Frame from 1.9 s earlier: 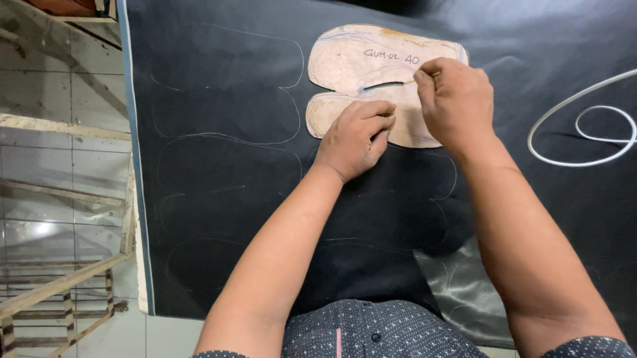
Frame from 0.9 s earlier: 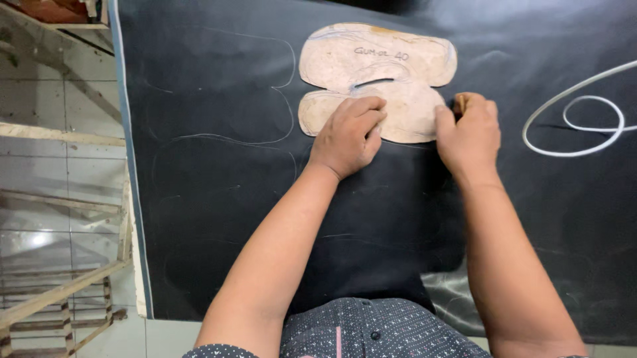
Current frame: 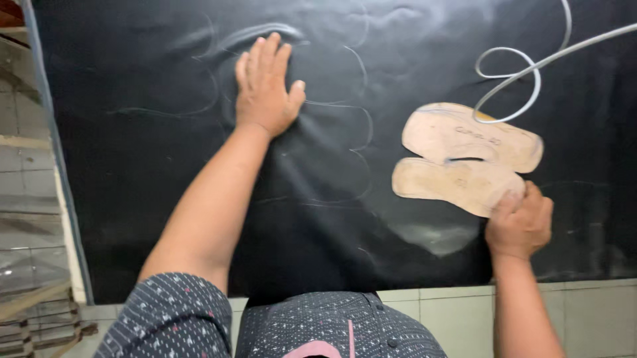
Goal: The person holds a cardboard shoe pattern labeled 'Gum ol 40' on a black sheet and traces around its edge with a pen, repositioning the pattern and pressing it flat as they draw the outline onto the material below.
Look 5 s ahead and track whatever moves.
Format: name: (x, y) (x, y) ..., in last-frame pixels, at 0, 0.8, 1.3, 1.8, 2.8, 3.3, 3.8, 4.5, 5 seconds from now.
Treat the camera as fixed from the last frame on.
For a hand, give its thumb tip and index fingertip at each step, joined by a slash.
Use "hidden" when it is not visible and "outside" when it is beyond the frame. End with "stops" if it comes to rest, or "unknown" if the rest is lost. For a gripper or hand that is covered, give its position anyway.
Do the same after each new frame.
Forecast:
cardboard shoe pattern: (468, 160) (450, 159) (433, 131) (429, 132) (438, 136) (439, 137) (440, 137) stops
thin yellow pen: hidden hidden (515, 165) (509, 160) (516, 166) (516, 170) (517, 170) (514, 169) (501, 164)
left hand: (300, 86)/(285, 45) (286, 83)/(276, 45) (339, 171)/(336, 148) (366, 197)/(355, 178) (372, 185)/(361, 169) (371, 187)/(360, 171) (370, 188)/(361, 172) (371, 188)/(360, 172) (443, 199)/(442, 175)
right hand: (510, 196)/(525, 187) (492, 192)/(512, 179) (495, 165)/(499, 157) (492, 162)/(497, 153) (492, 175)/(497, 153) (492, 176)/(497, 154) (493, 176)/(497, 155) (491, 178)/(495, 156) (492, 172)/(492, 157)

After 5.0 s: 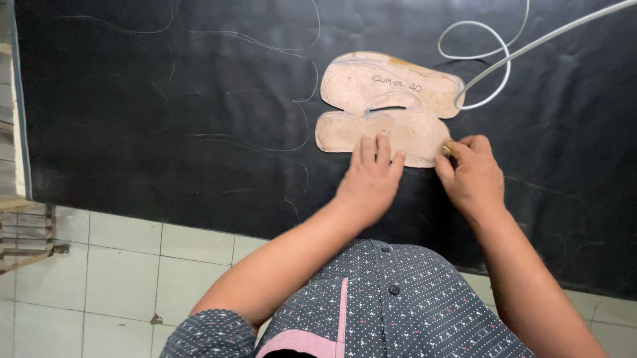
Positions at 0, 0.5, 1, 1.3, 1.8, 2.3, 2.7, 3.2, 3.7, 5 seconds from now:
thin yellow pen: (449, 151) (371, 150) hidden hidden hidden (377, 53) (474, 86) (441, 118) (448, 172) (395, 115)
left hand: (388, 176)/(393, 153) (403, 192)/(403, 172) (406, 190)/(411, 175) (412, 184)/(420, 159) (401, 185)/(400, 164) (397, 184)/(397, 155) (395, 184)/(397, 152) (393, 196)/(397, 152) (392, 136)/(391, 145) (380, 163)/(391, 149)
right hand: (439, 157)/(443, 142) (369, 149)/(370, 145) (349, 156)/(348, 149) (321, 137)/(321, 134) (340, 107)/(341, 104) (376, 52)/(378, 49) (471, 88)/(473, 84) (440, 122)/(442, 119) (441, 173)/(444, 168) (396, 115)/(397, 113)

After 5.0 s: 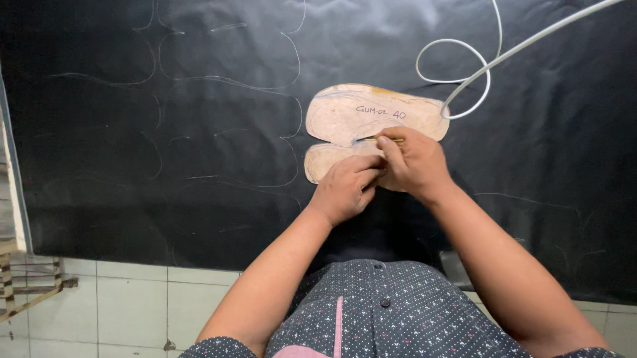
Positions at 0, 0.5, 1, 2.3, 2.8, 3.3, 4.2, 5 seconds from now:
cardboard shoe pattern: (374, 136) (374, 136) (374, 136) (319, 109) (352, 72) (401, 44) (382, 36) (383, 34)
thin yellow pen: (384, 139) (378, 143) (435, 144) hidden (531, 151) (509, 131) (470, 93) (473, 92)
white cable: (466, 75) (466, 75) (466, 75) hidden (580, 142) (563, 144) stops
left hand: (374, 186)/(383, 173) (373, 188)/(380, 175) (365, 190)/(379, 173) (300, 178)/(282, 152) (319, 145)/(300, 112) (331, 105)/(314, 61) (308, 92)/(304, 66) (307, 86)/(304, 66)
right hand: (384, 139)/(385, 136) (379, 150)/(378, 143) (441, 145)/(437, 142) unknown

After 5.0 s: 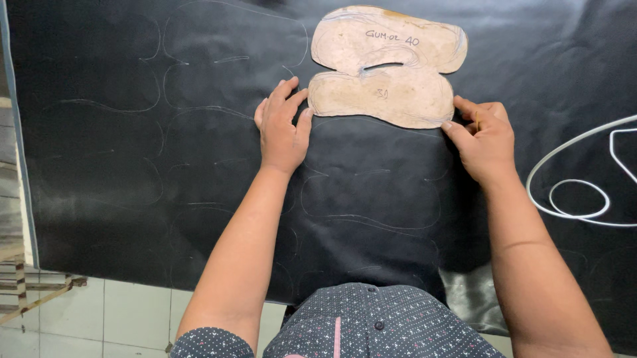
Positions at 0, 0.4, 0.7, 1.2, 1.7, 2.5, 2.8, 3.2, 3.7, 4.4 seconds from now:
thin yellow pen: (478, 124) (477, 124) (477, 125) (477, 124) (464, 108) (375, 110) hidden hidden hidden (484, 23)
left hand: (309, 113)/(307, 93) (308, 114)/(306, 93) (309, 114)/(306, 93) (309, 115)/(305, 93) (413, 151)/(406, 116) (422, 154)/(424, 126) (424, 148)/(427, 114) (424, 155)/(432, 119) (423, 159)/(429, 124) (422, 160)/(412, 121)
right hand: (446, 126)/(456, 100) (446, 126)/(456, 101) (445, 126)/(455, 101) (446, 126)/(456, 102) (446, 110)/(451, 97) (372, 109)/(375, 107) (324, 110)/(327, 104) (327, 70)/(330, 67) (313, 36)/(317, 31) (476, 23)/(478, 24)

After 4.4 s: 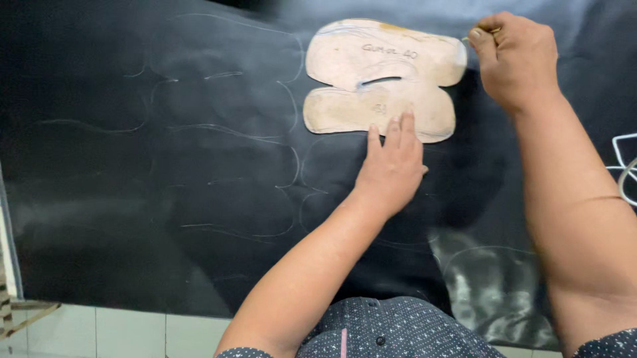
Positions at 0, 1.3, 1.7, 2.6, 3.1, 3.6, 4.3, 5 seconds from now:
cardboard shoe pattern: (383, 81) (383, 81) (383, 81) (383, 81) (383, 81) (387, 84) (517, 251) (471, 246)
thin yellow pen: (484, 34) (382, 129) (447, 113) (404, 79) (424, 80) (454, 121) hidden hidden
left hand: (422, 172)/(412, 132) (384, 68)/(400, 106) (392, 113)/(402, 110) (395, 138)/(400, 120) (395, 138)/(400, 120) (389, 133)/(392, 110) (382, 120)/(377, 92) (404, 262)/(387, 234)
right hand: (476, 34)/(478, 35) (380, 135)/(380, 129) (425, 105)/(422, 105) (403, 78)/(405, 76) (419, 77)/(422, 76) (439, 121)/(447, 126) (545, 294)/(563, 287) (507, 275)/(498, 262)

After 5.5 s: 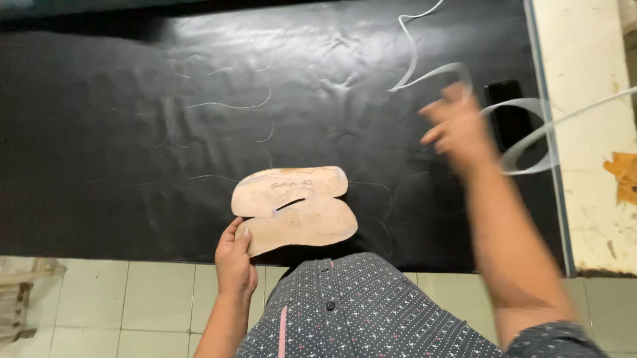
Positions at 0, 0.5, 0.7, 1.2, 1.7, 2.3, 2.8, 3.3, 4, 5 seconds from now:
cardboard shoe pattern: (294, 208) (292, 208) (299, 203) (301, 205) (300, 214) (293, 236) (290, 224) (316, 183) (345, 140) (340, 140)
thin yellow pen: hidden hidden (547, 170) (470, 169) (479, 48) hidden hidden hidden (407, 166) (415, 178)
white cable: (488, 104) (513, 124) (522, 131) (523, 171) (508, 161) (496, 141) (599, 204) (531, 167) stops
left hand: (246, 229)/(244, 216) (243, 229)/(244, 218) (247, 230)/(251, 217) (251, 228)/(253, 221) (249, 237)/(253, 229) (242, 254)/(246, 248) (239, 243)/(245, 236) (265, 212)/(268, 201) (278, 188)/(271, 171) (288, 181)/(280, 165)
right hand: (442, 115)/(449, 94) (627, 114)/(587, 125) (580, 150)/(539, 159) (506, 125)/(487, 122) (486, 17)/(492, 14) outside (588, 24)/(580, 32) (370, 190)/(370, 192) (388, 166)/(401, 153) (392, 180)/(400, 161)

